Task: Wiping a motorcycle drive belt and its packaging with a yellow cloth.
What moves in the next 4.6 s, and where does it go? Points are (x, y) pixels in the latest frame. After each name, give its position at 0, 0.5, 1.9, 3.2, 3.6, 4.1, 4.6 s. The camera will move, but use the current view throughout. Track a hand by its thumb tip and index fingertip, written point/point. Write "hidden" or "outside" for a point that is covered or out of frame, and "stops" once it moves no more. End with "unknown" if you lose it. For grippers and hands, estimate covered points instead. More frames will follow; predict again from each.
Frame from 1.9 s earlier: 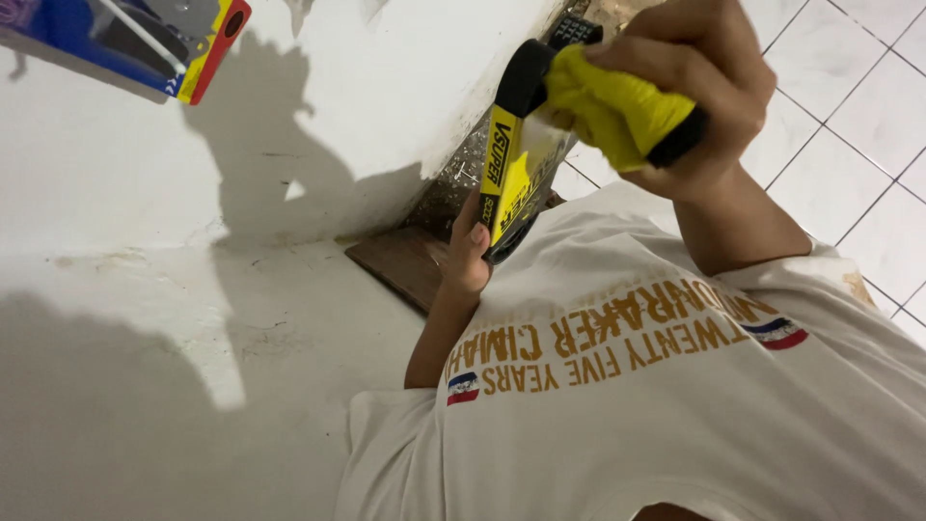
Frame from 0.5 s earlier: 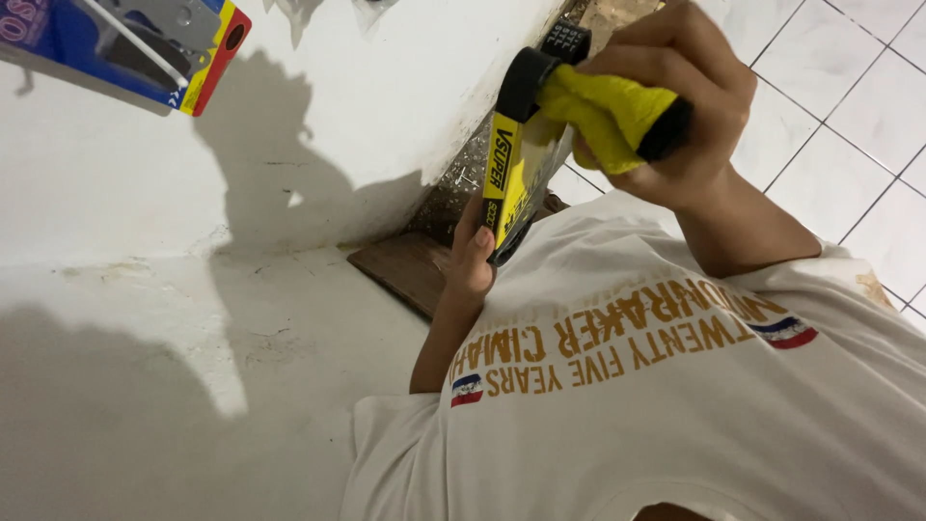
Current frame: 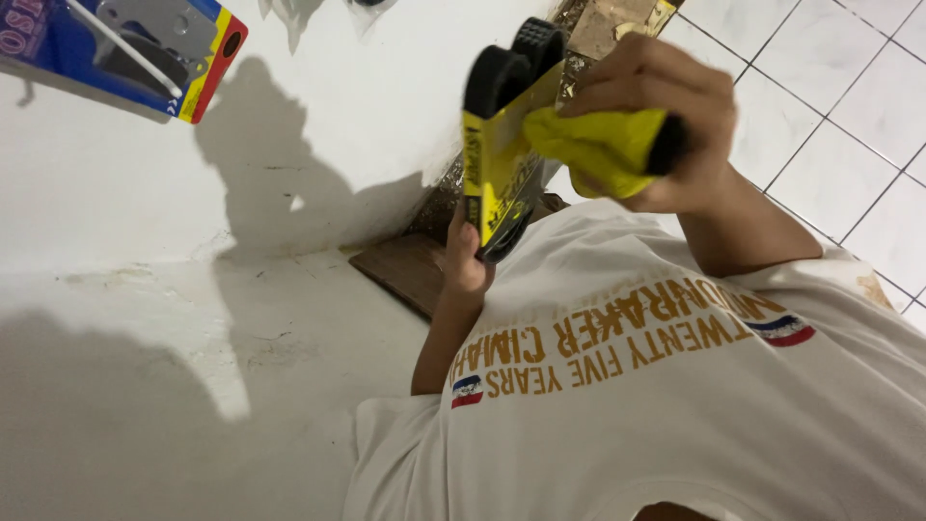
black drive belt in yellow cardboard sleeve: (506, 151) (501, 156) (501, 157) (487, 139) (489, 136) (514, 139) (513, 142)
yellow cloth with black edge: (605, 148) (608, 109) (620, 81) (561, 229) (552, 237) (551, 234) (544, 216)
left hand: (472, 229)/(495, 191) (461, 237)/(481, 185) (459, 234)/(484, 188) (432, 207)/(469, 183) (442, 209)/(484, 183) (462, 214)/(503, 194) (466, 220)/(495, 187)
right hand: (575, 175)/(574, 104) (601, 151)/(595, 51) (583, 91)/(609, 27) (571, 229)/(534, 215) (572, 237)/(526, 221) (554, 235)/(523, 212) (560, 237)/(520, 207)

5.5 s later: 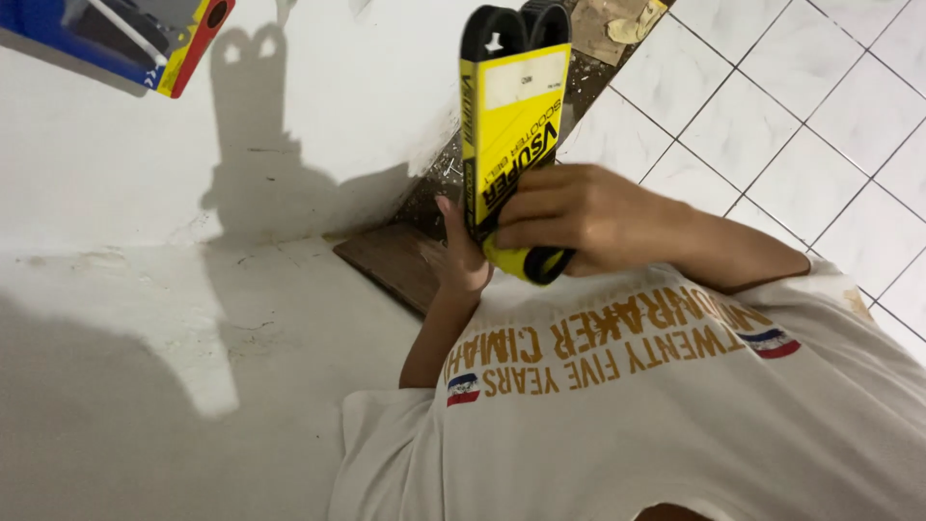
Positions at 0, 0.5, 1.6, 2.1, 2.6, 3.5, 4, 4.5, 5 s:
black drive belt in yellow cardboard sleeve: (514, 127) (522, 136) (521, 159) (521, 159) (522, 158) (522, 154) (499, 161) stops
yellow cloth with black edge: (524, 260) (519, 267) (608, 88) (595, 113) (602, 113) (631, 99) (587, 144) (634, 82) (614, 121)
left hand: (443, 202)/(500, 179) (456, 204)/(503, 189) (470, 207)/(504, 177) (470, 205)/(502, 180) (472, 207)/(501, 176) (457, 209)/(492, 184) (455, 227)/(478, 209) (443, 223)/(472, 204) (445, 211)/(485, 187)
right hand: (531, 258)/(500, 222) (526, 262)/(501, 239) (579, 153)/(587, 83) (589, 139)/(605, 44) (576, 145)/(588, 75) (613, 96)/(631, 30) (567, 155)/(572, 101) (612, 95)/(630, 29) (603, 135)/(611, 56)

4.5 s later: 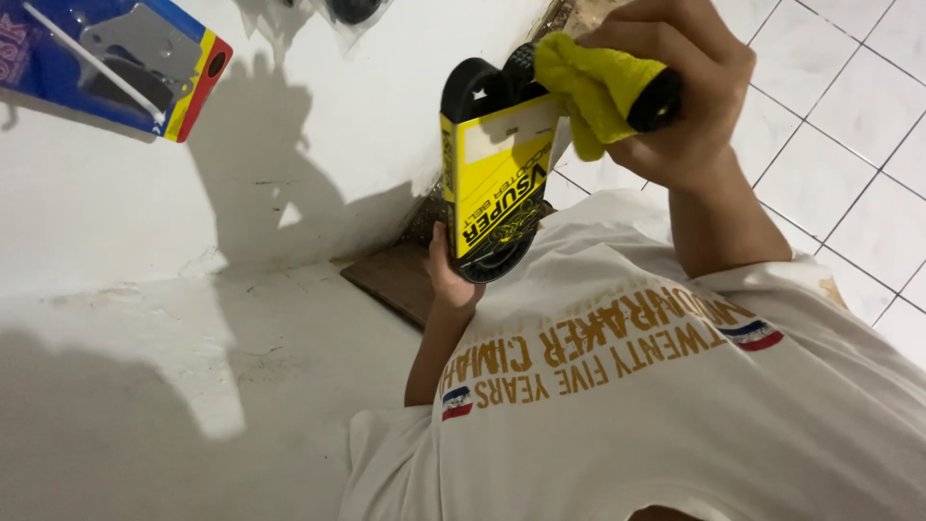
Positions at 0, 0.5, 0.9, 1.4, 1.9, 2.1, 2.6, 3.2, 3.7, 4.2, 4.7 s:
black drive belt in yellow cardboard sleeve: (498, 174) (496, 170) (492, 165) (490, 163) (487, 164) (491, 156) (482, 153) (492, 136) (510, 144) (511, 139) (516, 134)
yellow cloth with black edge: (605, 90) (589, 128) (574, 146) (590, 98) (595, 121) (570, 130) (581, 121) (561, 163) (542, 152) (534, 141) (519, 193)
left hand: (439, 234)/(467, 214) (439, 223)/(477, 197) (437, 221)/(479, 191) (435, 226)/(469, 200) (427, 218)/(472, 183) (429, 215)/(468, 193) (415, 201)/(480, 156) (484, 227)/(430, 209) (497, 236)/(446, 209) (482, 227)/(463, 199) (462, 217)/(487, 197)
right hand: (585, 103)/(596, 39) (578, 143)/(581, 66) (571, 158)/(571, 94) (584, 167)/(573, 77) (579, 126)/(589, 60) (554, 155)/(542, 106) (555, 110)/(567, 65) (573, 200)/(537, 170) (557, 189)/(526, 152) (539, 167)/(522, 123) (521, 206)/(507, 171)

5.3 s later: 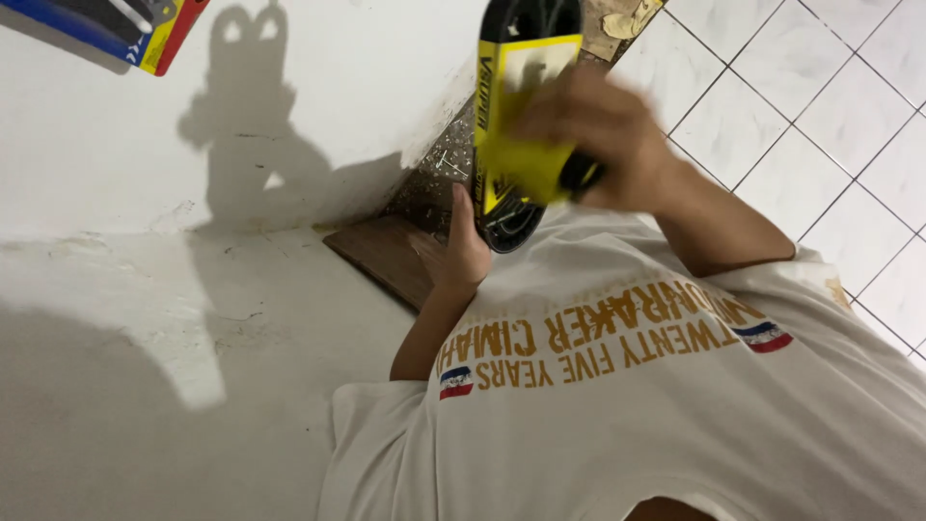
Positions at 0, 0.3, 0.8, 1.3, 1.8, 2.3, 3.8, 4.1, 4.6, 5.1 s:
black drive belt in yellow cardboard sleeve: (518, 119) (522, 123) (529, 145) (530, 144) (509, 131) (494, 131) (470, 116) (483, 121) (491, 114) (468, 123)
yellow cloth with black edge: (535, 162) (531, 218) (585, 119) (608, 72) (562, 158) (553, 208) (540, 213) (535, 197) (519, 242) (522, 241)
left hand: (479, 215)/(462, 187) (479, 205)/(488, 176) (478, 197)/(511, 176) (482, 209)/(494, 185) (447, 201)/(479, 181) (435, 195)/(475, 170) (426, 192)/(457, 164) (461, 212)/(454, 188) (472, 209)/(463, 189) (451, 200)/(458, 144)
right hand: (528, 178)/(516, 131) (530, 228)/(514, 182) (559, 137)/(570, 73) (589, 91)/(602, 27) (548, 161)/(551, 121) (561, 204)/(539, 163) (532, 206)/(518, 179) (524, 194)/(520, 160) (520, 233)/(504, 195) (527, 247)/(502, 208)

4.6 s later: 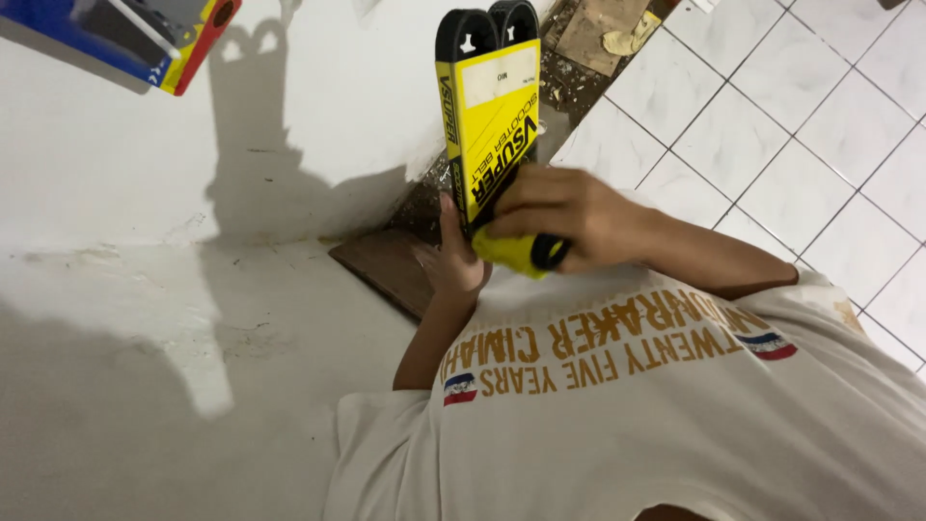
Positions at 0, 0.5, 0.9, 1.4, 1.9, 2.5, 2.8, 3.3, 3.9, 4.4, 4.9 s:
black drive belt in yellow cardboard sleeve: (491, 127) (468, 135) (473, 143) (479, 147) (495, 151) (518, 184) (547, 221) (543, 230) (533, 221) (560, 263) (583, 275)
yellow cloth with black edge: (518, 250) (521, 249) (537, 263) (540, 261) (558, 210) (649, 117) (652, 124) (670, 148) (654, 133) (623, 149) (690, 183)
left hand: (471, 219)/(463, 199) (451, 209)/(459, 156) (460, 193)/(452, 140) (481, 186)/(451, 141) (483, 186)/(464, 149) (492, 213)/(473, 167) (505, 243)/(499, 184) (499, 242)/(499, 191) (492, 240)/(488, 183) (519, 267)/(529, 210) (538, 280)/(553, 222)
right hand: (519, 242)/(503, 204) (526, 255)/(501, 217) (545, 269)/(517, 232) (541, 256)/(519, 227) (554, 229)/(542, 190) (620, 128)/(627, 86) (643, 161)/(609, 114) (686, 184)/(621, 149) (621, 167)/(610, 110) (609, 173)/(591, 135) (688, 226)/(644, 175)

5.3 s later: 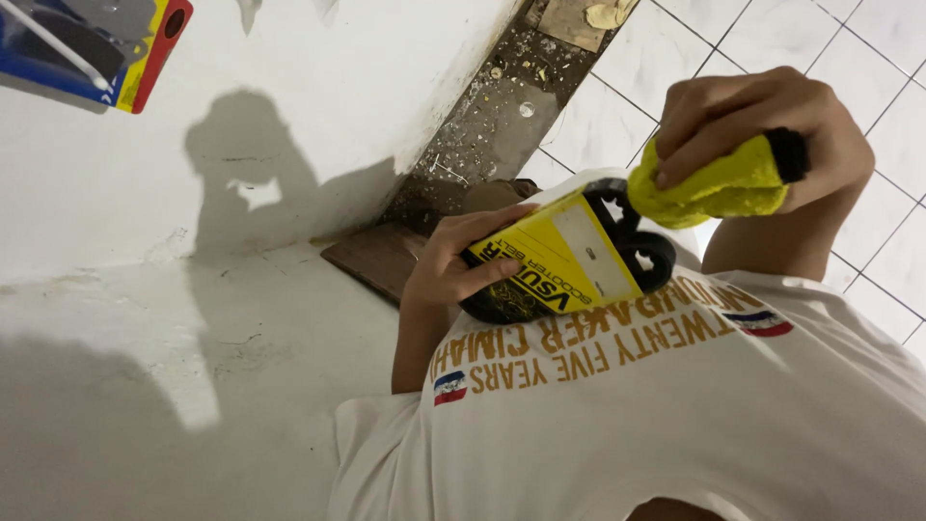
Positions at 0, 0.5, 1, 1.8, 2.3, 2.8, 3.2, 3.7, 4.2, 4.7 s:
black drive belt in yellow cardboard sleeve: (561, 258) (559, 244) (509, 186) (456, 143) (436, 154) (429, 148) (465, 146) (470, 135) (439, 124) (434, 127)
yellow cloth with black edge: (712, 182) (696, 181) (667, 106) (537, 138) (527, 242) (516, 246) (558, 137) (555, 145) (534, 192) (538, 166)
left hand: (519, 268)/(529, 209) (513, 256)/(518, 196) (466, 212)/(455, 162) (438, 189)/(430, 139) (428, 197)/(427, 152) (422, 198)/(422, 149) (476, 224)/(422, 159) (489, 217)/(430, 157) (505, 224)/(455, 164) (506, 213)/(458, 168)
right hand: (740, 217)/(675, 174) (701, 217)/(647, 172) (620, 130)/(640, 65) (520, 157)/(524, 121) (552, 266)/(520, 204) (540, 272)/(507, 213) (546, 148)/(538, 130) (551, 181)/(540, 113) (525, 197)/(516, 162) (529, 177)/(520, 142)

